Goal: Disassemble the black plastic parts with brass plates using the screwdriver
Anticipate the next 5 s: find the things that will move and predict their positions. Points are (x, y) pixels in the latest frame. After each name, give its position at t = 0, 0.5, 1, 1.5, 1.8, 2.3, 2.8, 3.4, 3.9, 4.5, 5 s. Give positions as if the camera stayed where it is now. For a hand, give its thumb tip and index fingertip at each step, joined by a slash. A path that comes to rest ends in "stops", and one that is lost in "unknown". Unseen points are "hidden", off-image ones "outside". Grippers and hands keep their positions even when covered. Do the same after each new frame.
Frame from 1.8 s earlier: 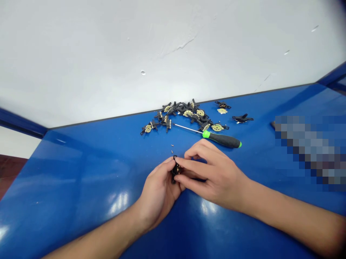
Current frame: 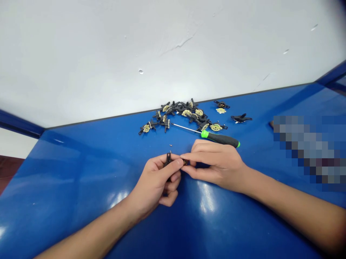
black plastic switch housing: (168, 161) (165, 166) (162, 165) (160, 153) (157, 153) (165, 170) (163, 163) hidden hidden (154, 154) (154, 154)
black plastic lever: (185, 163) (180, 162) (172, 158) (171, 161) (170, 163) (170, 166) (169, 165) (169, 164) (175, 164) (181, 167) (182, 170)
small U-shaped metal contact: (183, 160) (180, 161) (183, 149) stops
left hand: (186, 157)/(180, 171) (180, 155)/(176, 165) (174, 152)/(177, 155) (173, 150)/(174, 152) (172, 149)/(173, 151) (174, 169)/(180, 173) (169, 163)/(169, 159) (162, 162)/(167, 150) (171, 164)/(180, 165) (178, 162)/(183, 170) (182, 164)/(184, 176)
right hand: (185, 167)/(179, 163) (184, 166)/(174, 159) (184, 152)/(178, 145) (181, 158)/(176, 152) (189, 170)/(183, 166) (187, 169)/(184, 169) (187, 166)/(186, 167) (188, 167)/(186, 169) (192, 165)/(187, 169) (195, 165)/(188, 168) (191, 171)/(187, 174)

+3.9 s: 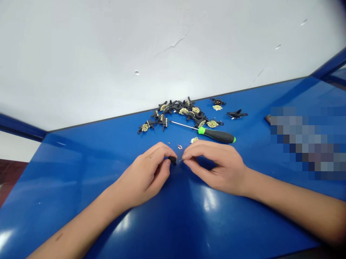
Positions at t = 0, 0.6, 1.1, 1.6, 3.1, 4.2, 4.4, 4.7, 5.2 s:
black plastic switch housing: hidden (152, 151) (152, 151) (152, 151) hidden hidden hidden (157, 154) (175, 160)
black plastic lever: (172, 160) (179, 162) (179, 165) (180, 162) (175, 156) (183, 166) (185, 163) (187, 156) (185, 159)
left hand: (169, 160)/(177, 161) (176, 158)/(181, 166) (180, 160)/(182, 171) (186, 166)/(190, 162) (176, 152)/(182, 156) (181, 170)/(184, 145) (172, 169)/(180, 148) (153, 159)/(166, 150) (174, 166)/(182, 157)
right hand: (188, 160)/(184, 164) (192, 160)/(185, 163) (188, 165)/(185, 169) (182, 167)/(183, 168) (181, 159)/(176, 161) (187, 168)/(184, 168) (189, 166)/(189, 165) (190, 161)/(190, 158) (188, 163)/(188, 161)

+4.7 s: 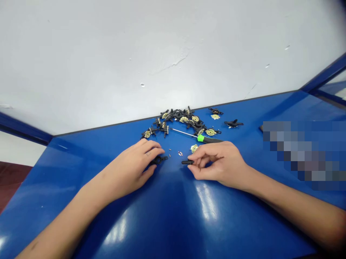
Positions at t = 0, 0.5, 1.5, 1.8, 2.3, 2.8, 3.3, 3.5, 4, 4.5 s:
black plastic switch housing: (158, 160) (175, 166) (177, 164) (175, 163) (177, 156) (167, 153) (169, 156) (170, 156) (172, 160) (174, 160)
black plastic lever: (187, 163) (185, 165) (180, 163) (177, 163) hidden hidden hidden hidden hidden hidden
small U-shaped metal contact: (180, 153) (180, 153) (180, 153) (180, 153) hidden hidden hidden (179, 154) (177, 162) hidden
left hand: (155, 165)/(167, 156) (175, 172)/(182, 163) (178, 172)/(180, 158) (179, 171)/(180, 157) (177, 161)/(176, 156) (171, 156)/(167, 149) (173, 158)/(169, 151) (174, 158)/(170, 152) (181, 165)/(175, 155) (180, 165)/(177, 157)
right hand: (190, 167)/(189, 164) (188, 169)/(187, 167) (182, 167)/(181, 170) (181, 165)/(175, 168) (187, 169)/(169, 160) (180, 155)/(175, 152) (185, 156)/(178, 155) (186, 158)/(180, 159) (176, 162)/(179, 163) (177, 164)/(179, 164)

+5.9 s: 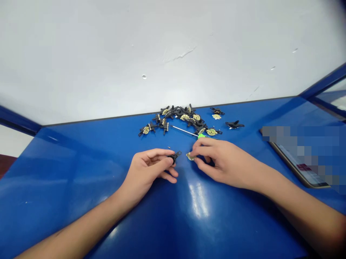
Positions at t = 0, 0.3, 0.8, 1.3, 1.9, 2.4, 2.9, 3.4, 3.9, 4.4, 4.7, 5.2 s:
black plastic switch housing: (173, 158) (172, 160) (171, 160) (170, 159) (174, 165) (174, 166) (175, 167) (176, 168) (177, 169) stops
brass plate: (190, 156) (190, 158) (191, 159) (191, 157) (187, 158) (181, 167) (177, 167) (177, 168) (178, 170) stops
small U-shaped metal contact: hidden hidden hidden (170, 159) (174, 165) (176, 166) hidden hidden hidden hidden hidden hidden
left hand: (175, 159)/(177, 155) (175, 159)/(176, 157) (174, 158)/(175, 157) (169, 157)/(177, 156) (178, 168)/(182, 160) (177, 172)/(183, 161) (181, 170)/(187, 167) (181, 168)/(187, 167) (180, 169)/(188, 168) (184, 171)/(188, 166) (186, 173)/(188, 167) (190, 180)/(189, 169)
right hand: (196, 160)/(189, 160) (195, 162)/(191, 164) (197, 164)/(197, 168) (199, 162)/(199, 168) (199, 159)/(195, 165) (193, 169)/(188, 174) (188, 174)/(183, 177) (187, 173)/(184, 177) (177, 171)/(182, 171) (178, 175)/(182, 171) (175, 176)/(182, 169) (176, 180)/(184, 170)

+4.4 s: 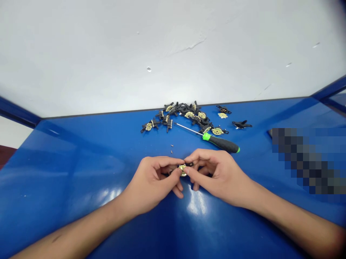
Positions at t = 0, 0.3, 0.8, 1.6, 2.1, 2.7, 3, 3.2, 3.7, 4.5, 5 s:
black plastic switch housing: (181, 169) (182, 169) (183, 172) (183, 170) (183, 166) (180, 169) (180, 169) (181, 169) (175, 157) stops
brass plate: (183, 170) (183, 170) (184, 173) (184, 172) (181, 168) (181, 170) (181, 171) (182, 170) (174, 159) stops
tiny screw: (172, 152) (172, 152) (172, 152) (172, 152) (172, 152) (172, 152) (172, 152) (172, 152) hidden hidden (178, 159)
left hand: (188, 172)/(192, 166) (190, 173)/(192, 167) (196, 181)/(194, 169) (192, 175)/(194, 168) (188, 168)/(188, 166) (189, 171)/(191, 165) (190, 172)/(190, 166) (190, 173)/(191, 169) (179, 161)/(179, 156) (181, 162)/(179, 158) (181, 159)/(178, 157)
right hand: (181, 175)/(185, 171) (179, 176)/(186, 169) (180, 180)/(189, 170) (178, 179)/(189, 171) (189, 165)/(184, 166) (181, 172)/(186, 167) (183, 174)/(187, 168) (184, 175)/(188, 169) (193, 149)/(187, 147) (187, 153)/(183, 154) (187, 160)/(181, 161)

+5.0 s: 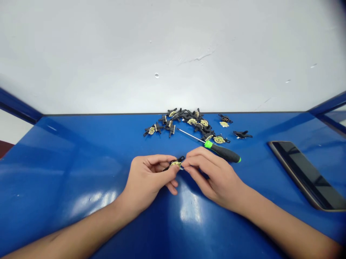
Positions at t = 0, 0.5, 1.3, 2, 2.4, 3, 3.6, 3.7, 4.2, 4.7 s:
black plastic switch housing: (175, 163) (176, 164) (177, 165) (176, 164) (177, 164) (177, 166) (178, 165) (176, 161) (168, 157) (169, 157)
brass plate: (176, 165) (176, 166) (177, 166) (177, 167) (177, 166) (179, 168) (179, 167) (176, 163) (170, 160) (171, 159)
tiny screw: (174, 152) (174, 152) (174, 152) (174, 152) (174, 152) (174, 152) hidden hidden hidden (184, 166)
left hand: (184, 166)/(180, 164) (185, 167)/(180, 165) (185, 168)/(181, 168) (183, 168)/(180, 165) (184, 168)/(181, 166) (186, 171)/(182, 167) (187, 169)/(181, 165) (185, 166)/(177, 161) (178, 157)/(166, 155) (177, 155)/(176, 157)
right hand: (190, 167)/(184, 167) (186, 169)/(180, 168) (188, 171)/(188, 176) (184, 166)/(185, 174) (188, 172)/(182, 172) (189, 171)/(188, 175) (188, 166)/(190, 172) (189, 159)/(186, 161) (180, 162)/(176, 163) (191, 167)/(184, 171)

